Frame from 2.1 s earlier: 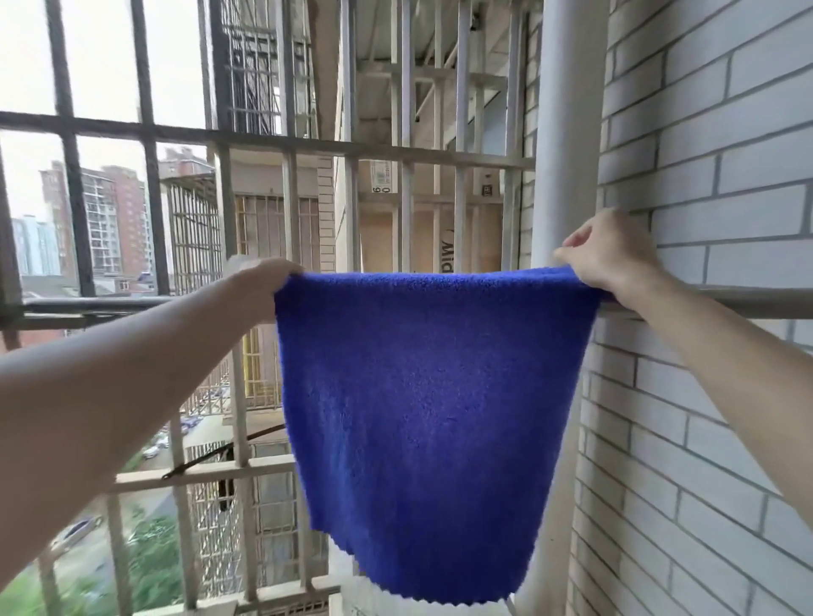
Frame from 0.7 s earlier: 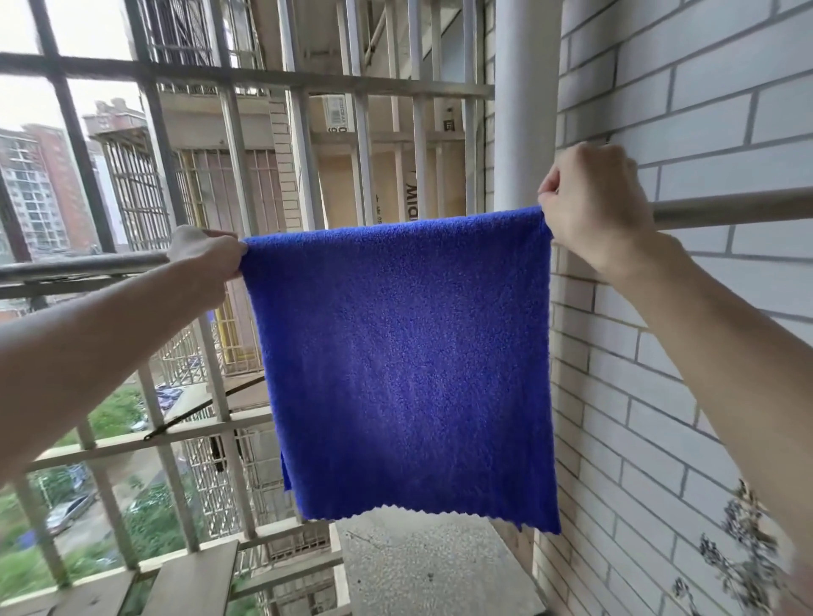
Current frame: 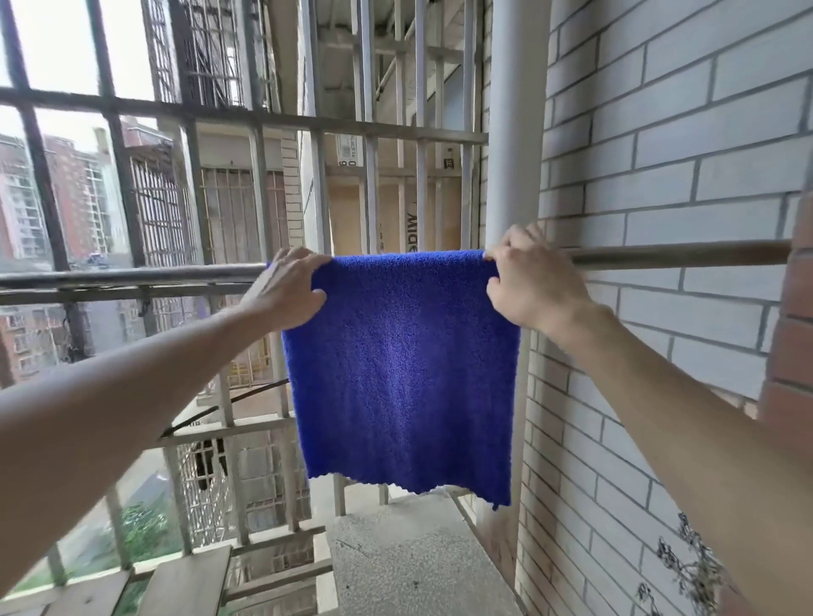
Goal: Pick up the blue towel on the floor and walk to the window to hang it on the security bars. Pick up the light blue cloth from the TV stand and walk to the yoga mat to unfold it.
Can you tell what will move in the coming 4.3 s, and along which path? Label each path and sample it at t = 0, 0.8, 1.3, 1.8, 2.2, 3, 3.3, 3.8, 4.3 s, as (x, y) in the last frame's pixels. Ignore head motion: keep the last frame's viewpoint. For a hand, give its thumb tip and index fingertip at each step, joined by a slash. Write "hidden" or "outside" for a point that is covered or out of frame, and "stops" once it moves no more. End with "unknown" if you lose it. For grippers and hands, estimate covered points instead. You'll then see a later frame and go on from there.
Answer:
dark blue towel: (404, 371) (337, 413) (337, 413) hidden hidden hidden hidden hidden hidden
left hand: (315, 291)/(327, 253) outside unknown
right hand: (501, 268)/(492, 253) outside unknown

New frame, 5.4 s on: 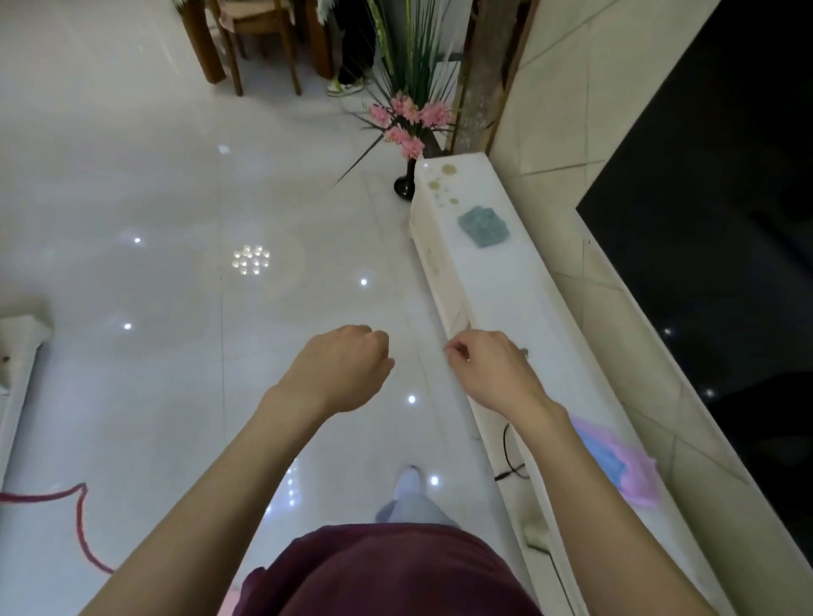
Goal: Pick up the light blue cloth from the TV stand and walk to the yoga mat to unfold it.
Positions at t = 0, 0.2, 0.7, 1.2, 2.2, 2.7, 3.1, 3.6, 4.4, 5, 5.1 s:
light blue cloth: (484, 226) (484, 226) (484, 226) (484, 226) (486, 224) (486, 198) (465, 138) (416, 141) (144, 319) outside outside
left hand: (388, 349)/(372, 355) (386, 277)/(373, 287) (394, 163)/(384, 174) (433, 134)/(423, 144) (458, 188)/(454, 195) (458, 164)/(458, 171) (461, 121)/(465, 126) (403, 127)/(410, 128) (93, 350)/(94, 344) outside outside
right hand: (460, 349)/(456, 366) (446, 275)/(440, 291) (443, 181)/(438, 195) (470, 159)/(468, 165) (470, 230)/(483, 223) (485, 198)/(485, 198) (463, 128)/(464, 132) (411, 132)/(407, 143) (140, 311)/(161, 311) outside outside

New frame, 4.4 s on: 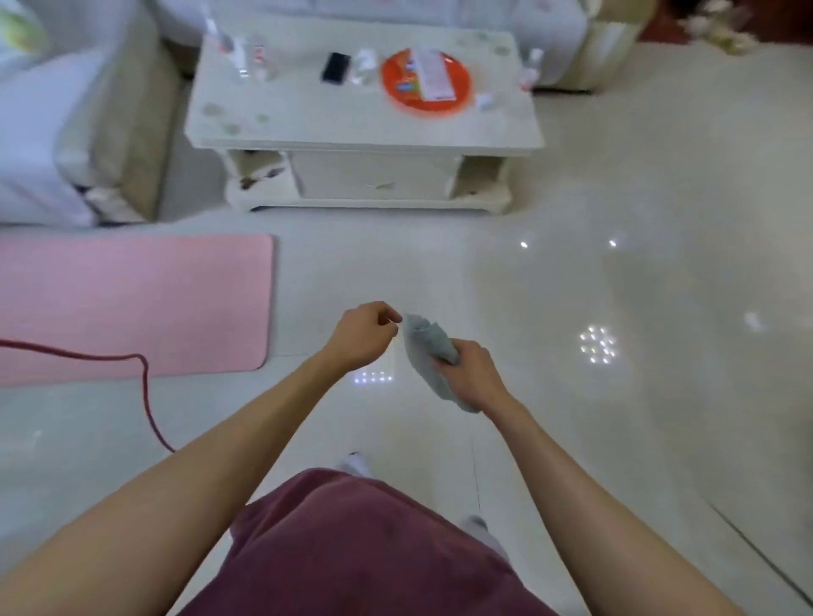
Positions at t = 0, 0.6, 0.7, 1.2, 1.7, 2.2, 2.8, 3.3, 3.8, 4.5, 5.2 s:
light blue cloth: (432, 354) (267, 256) (250, 241) (122, 261) outside outside outside outside outside outside outside
left hand: (388, 324)/(400, 319) (223, 265)/(225, 250) (210, 257)/(211, 245) (104, 288)/(84, 273) outside outside outside outside outside outside outside
right hand: (435, 355)/(440, 371) (303, 250)/(274, 257) (285, 232)/(256, 240) (153, 240)/(117, 257) outside outside outside outside outside outside outside

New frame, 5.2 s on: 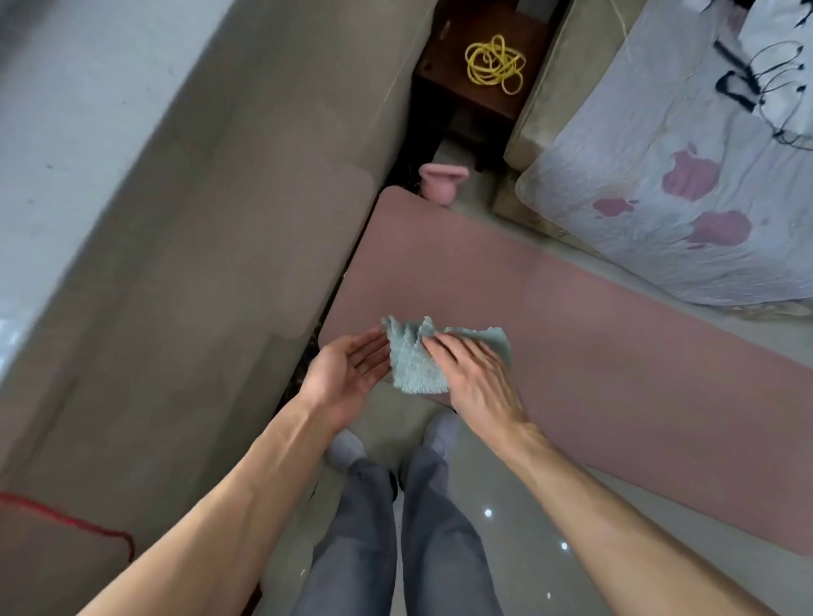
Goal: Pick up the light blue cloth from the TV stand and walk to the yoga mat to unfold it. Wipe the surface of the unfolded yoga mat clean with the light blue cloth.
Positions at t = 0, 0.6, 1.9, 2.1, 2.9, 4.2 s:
light blue cloth: (426, 356) (409, 344) (410, 253) (402, 245) (395, 199) (375, 232)
left hand: (363, 339)/(384, 331) (388, 339)/(397, 332) (395, 269)/(389, 249) (394, 270)/(388, 251) (390, 269)/(388, 253) (388, 270)/(387, 261)
right hand: (465, 366)/(433, 340) (427, 354)/(412, 338) (412, 263)/(403, 251) (408, 247)/(408, 245) (396, 215)/(388, 196) (375, 247)/(365, 231)

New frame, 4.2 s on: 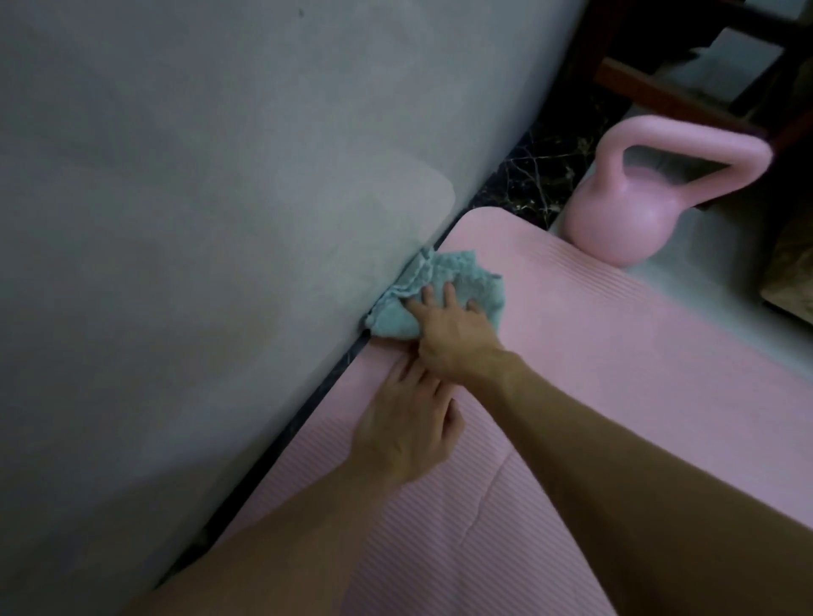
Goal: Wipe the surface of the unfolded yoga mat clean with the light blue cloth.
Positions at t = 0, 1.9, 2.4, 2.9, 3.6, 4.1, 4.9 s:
light blue cloth: (434, 291) outside outside (383, 395) (544, 266) (540, 259) (448, 389)
right hand: (428, 331)/(409, 286) outside outside (394, 391)/(403, 366) (546, 296)/(534, 258) (538, 294)/(529, 251) (450, 436)/(432, 380)

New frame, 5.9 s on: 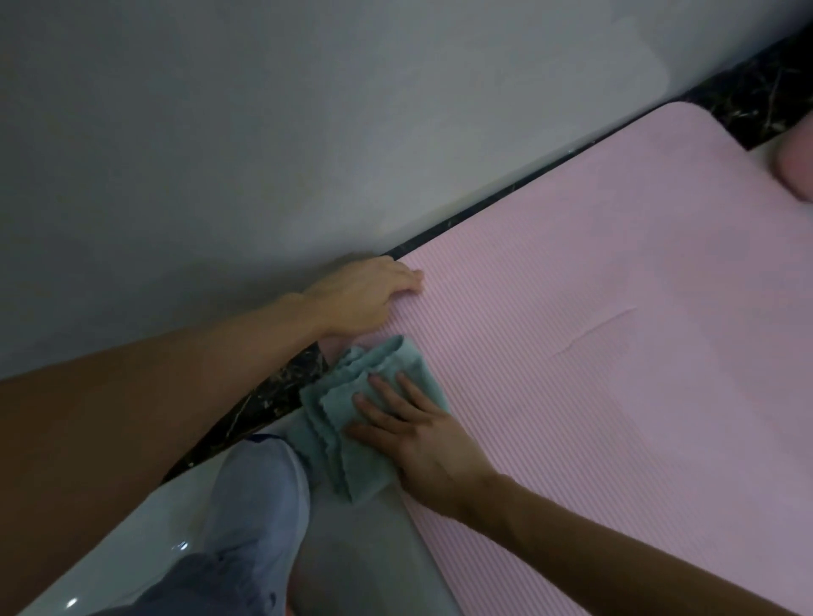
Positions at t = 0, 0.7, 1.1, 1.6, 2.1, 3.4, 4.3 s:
light blue cloth: (366, 413) (786, 241) outside (769, 203) (681, 241) (373, 428) (770, 301)
left hand: (378, 293)/(418, 281) (542, 282)/(564, 262) (561, 281)/(576, 255) (555, 282)/(575, 255) (553, 283)/(573, 258) (455, 306)/(481, 297) (589, 309)/(612, 279)
right hand: (383, 449)/(358, 432) outside/(812, 261) outside (774, 233)/(782, 188) (654, 266)/(663, 236) (367, 469)/(375, 458) (794, 280)/(808, 293)

